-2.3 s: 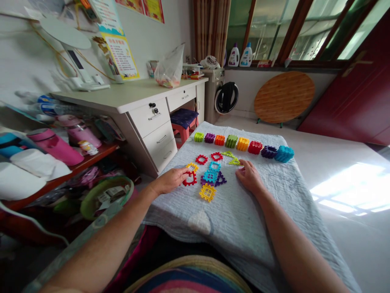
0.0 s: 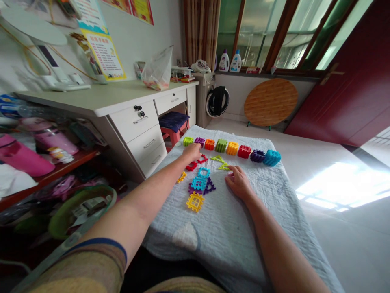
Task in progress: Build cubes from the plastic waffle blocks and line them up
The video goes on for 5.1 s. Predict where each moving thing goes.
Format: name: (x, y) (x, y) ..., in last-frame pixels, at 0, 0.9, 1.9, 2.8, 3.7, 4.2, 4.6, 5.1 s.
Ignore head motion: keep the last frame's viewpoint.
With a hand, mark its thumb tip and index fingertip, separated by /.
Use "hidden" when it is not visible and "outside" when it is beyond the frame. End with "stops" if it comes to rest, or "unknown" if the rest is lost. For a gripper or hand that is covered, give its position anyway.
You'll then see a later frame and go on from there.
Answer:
red waffle pieces: (191, 166) (194, 163) (227, 176) (227, 180) (250, 146) (247, 146) stops
left hand: (201, 154)/(202, 149) (195, 167)/(190, 164) (226, 185)/(223, 175) (189, 165)/(191, 161) (184, 163)/(188, 161) stops
right hand: (229, 177)/(226, 168) (228, 177)/(225, 169) (239, 166)/(238, 162) (223, 189)/(222, 179) (247, 152)/(248, 145) (245, 151)/(245, 144) (233, 164)/(231, 156) (227, 169)/(223, 168)

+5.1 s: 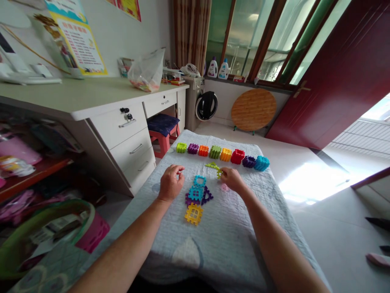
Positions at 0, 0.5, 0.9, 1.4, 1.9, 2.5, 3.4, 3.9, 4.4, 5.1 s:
lime green triangle pieces: (216, 169) (214, 170) (220, 173) (223, 174) (223, 175) (223, 175) (208, 169) (182, 145) stops
left hand: (180, 174)/(185, 170) (181, 173)/(186, 170) (181, 174)/(186, 170) (181, 174)/(185, 171) (181, 174)/(186, 171) (187, 174)/(192, 171) (206, 167)/(206, 165) (182, 143)/(179, 142) (181, 142)/(180, 141) (175, 140)/(176, 141)
right hand: (223, 176)/(219, 175) (215, 167)/(213, 162) (223, 168)/(216, 165) (226, 175)/(228, 172) (224, 178)/(220, 172) (225, 180)/(222, 170) (210, 179)/(211, 170) (221, 177)/(219, 169) stops

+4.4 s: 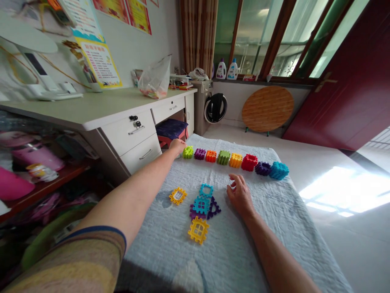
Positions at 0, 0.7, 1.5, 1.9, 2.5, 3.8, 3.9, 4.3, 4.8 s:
blue window waffle piece: (202, 205) (202, 205) (202, 205) (201, 202) (223, 190) (204, 189) (203, 189) (248, 174) (283, 165)
blue frame waffle piece: (206, 190) (206, 190) (206, 190) (206, 190) (206, 190) (204, 190) (204, 190) (249, 175) (282, 168)
left hand: (187, 147)/(187, 147) (181, 146)/(182, 147) (186, 193)/(191, 189) (183, 193)/(188, 189) stops
right hand: (230, 187)/(228, 178) (230, 187)/(228, 178) (218, 193)/(218, 188) (206, 212)/(204, 199) (230, 185)/(230, 191) (206, 196)/(209, 187) (206, 197)/(209, 187) (249, 180)/(248, 170) (286, 171)/(283, 163)

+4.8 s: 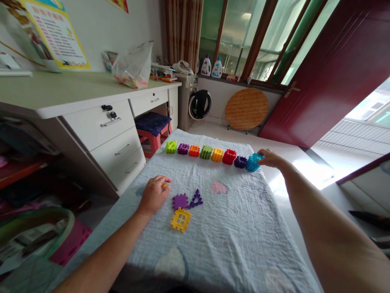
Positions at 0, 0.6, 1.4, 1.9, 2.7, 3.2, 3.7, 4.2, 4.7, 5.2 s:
purple square waffle piece: (180, 202) (180, 202) (180, 202) (180, 202) (198, 184) (201, 184) (193, 158) (183, 145) stops
yellow frame waffle piece: (165, 186) (165, 186) (165, 186) (165, 186) (165, 186) (165, 186) (165, 186) (165, 186) (165, 186) (176, 196)
left hand: (167, 186)/(170, 183) (167, 186)/(171, 183) (165, 185)/(170, 182) (160, 188)/(168, 181) (163, 188)/(169, 183) (164, 189)/(170, 184) (167, 192)/(172, 186) (156, 182)/(162, 177) (155, 177)/(161, 175) (156, 175)/(162, 175)
right hand: (258, 163)/(257, 156) (255, 165)/(252, 154) (241, 167)/(240, 153) (202, 201)/(196, 196) (202, 191)/(199, 177) (200, 190)/(202, 180) (191, 165)/(195, 159) (182, 149)/(186, 145) (170, 181)/(167, 172) (179, 193)/(176, 187)

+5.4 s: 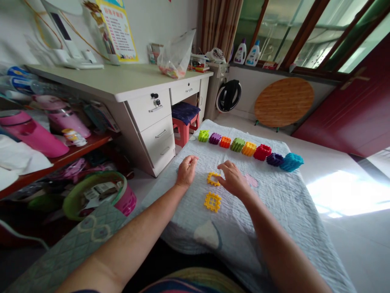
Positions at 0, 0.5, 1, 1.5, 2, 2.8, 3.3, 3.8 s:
yellow frame waffle piece: (214, 179) (215, 178) (214, 178) (214, 179) (214, 179) (213, 180) (255, 143) (251, 144)
yellow window waffle piece: (213, 202) (213, 202) (213, 202) (216, 193) (220, 195) (213, 177) (255, 141) (251, 143)
left hand: (195, 159)/(199, 160) (197, 161)/(200, 161) (198, 164)/(200, 162) stops
right hand: (217, 177)/(216, 172) (212, 181)/(213, 174) (213, 188)/(214, 184) (220, 193)/(215, 192) (217, 203)/(220, 191) (210, 184)/(216, 176) (251, 147)/(254, 140) (249, 147)/(252, 140)

